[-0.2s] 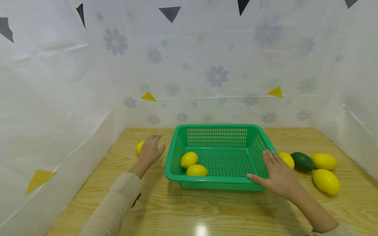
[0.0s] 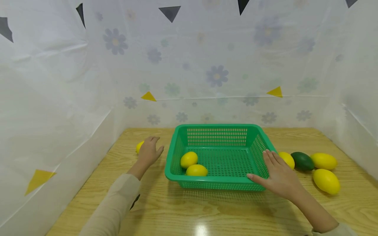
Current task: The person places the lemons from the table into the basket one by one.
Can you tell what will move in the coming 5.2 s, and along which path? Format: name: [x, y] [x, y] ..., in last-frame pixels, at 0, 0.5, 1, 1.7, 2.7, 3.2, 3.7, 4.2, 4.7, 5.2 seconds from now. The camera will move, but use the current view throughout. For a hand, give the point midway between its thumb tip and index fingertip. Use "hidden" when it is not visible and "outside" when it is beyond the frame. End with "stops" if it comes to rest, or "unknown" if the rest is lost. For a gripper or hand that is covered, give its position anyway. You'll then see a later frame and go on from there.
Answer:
yellow lemon: [142, 147] [142, 147] [147, 147] [146, 146] [146, 146] [147, 146] [146, 146] [147, 147] [150, 147] [152, 148]
left hand: [163, 142] [158, 145] [153, 146] [145, 148] [145, 148] [145, 148] [145, 149] [147, 149] [148, 150] [151, 150]

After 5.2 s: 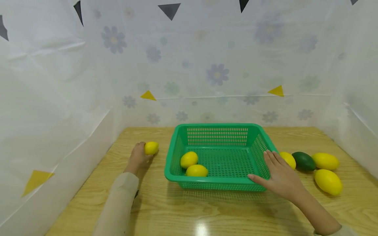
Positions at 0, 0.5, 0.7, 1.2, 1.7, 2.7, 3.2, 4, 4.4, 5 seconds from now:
yellow lemon: [151, 148] [152, 148] [152, 146] [152, 143] [151, 140] [153, 133] [157, 130] [165, 127] [171, 126] [178, 127]
left hand: [150, 150] [152, 150] [152, 149] [151, 146] [149, 143] [152, 135] [156, 132] [165, 129] [170, 128] [177, 128]

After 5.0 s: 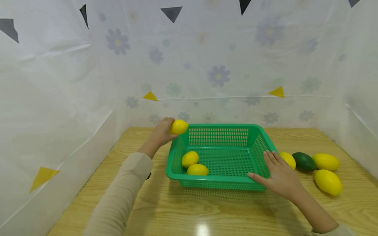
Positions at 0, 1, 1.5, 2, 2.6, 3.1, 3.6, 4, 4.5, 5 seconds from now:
yellow lemon: [180, 127] [191, 130] [197, 134] [204, 140] [212, 149] [216, 156] [220, 163] [220, 165] [222, 170] [223, 172]
left hand: [178, 128] [190, 132] [196, 135] [203, 140] [212, 150] [215, 157] [219, 163] [220, 166] [222, 170] [222, 169]

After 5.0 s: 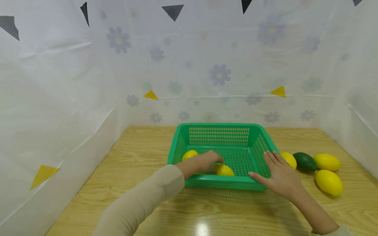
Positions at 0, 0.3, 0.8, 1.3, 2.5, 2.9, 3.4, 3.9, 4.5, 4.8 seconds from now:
left hand: [223, 169] [220, 162] [208, 149] [198, 150] [195, 156] [195, 157] unknown

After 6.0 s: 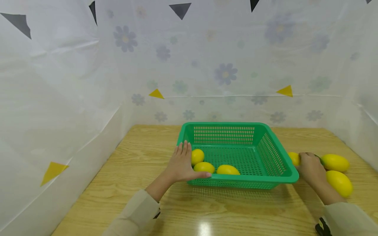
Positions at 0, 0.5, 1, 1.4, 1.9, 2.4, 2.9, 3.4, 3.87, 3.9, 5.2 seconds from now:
yellow lemon: [294, 161] [293, 160] [292, 159] [291, 158] [291, 157] [289, 155] [294, 148] [297, 141] [295, 138] [295, 138] [278, 135]
right hand: [297, 162] [296, 160] [294, 158] [293, 157] [293, 157] [294, 155] [298, 149] [301, 143] [298, 139] [298, 139] [281, 136]

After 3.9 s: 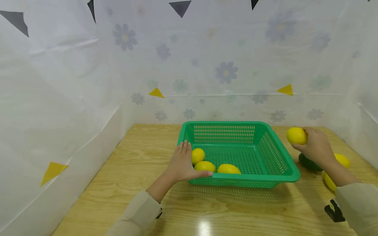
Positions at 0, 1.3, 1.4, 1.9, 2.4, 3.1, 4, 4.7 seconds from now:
yellow lemon: [297, 136] [280, 134] [278, 134] [272, 136] [264, 141] [251, 153] [247, 167] [250, 172]
right hand: [299, 138] [282, 135] [280, 136] [273, 137] [266, 142] [253, 153] [250, 168] [250, 170]

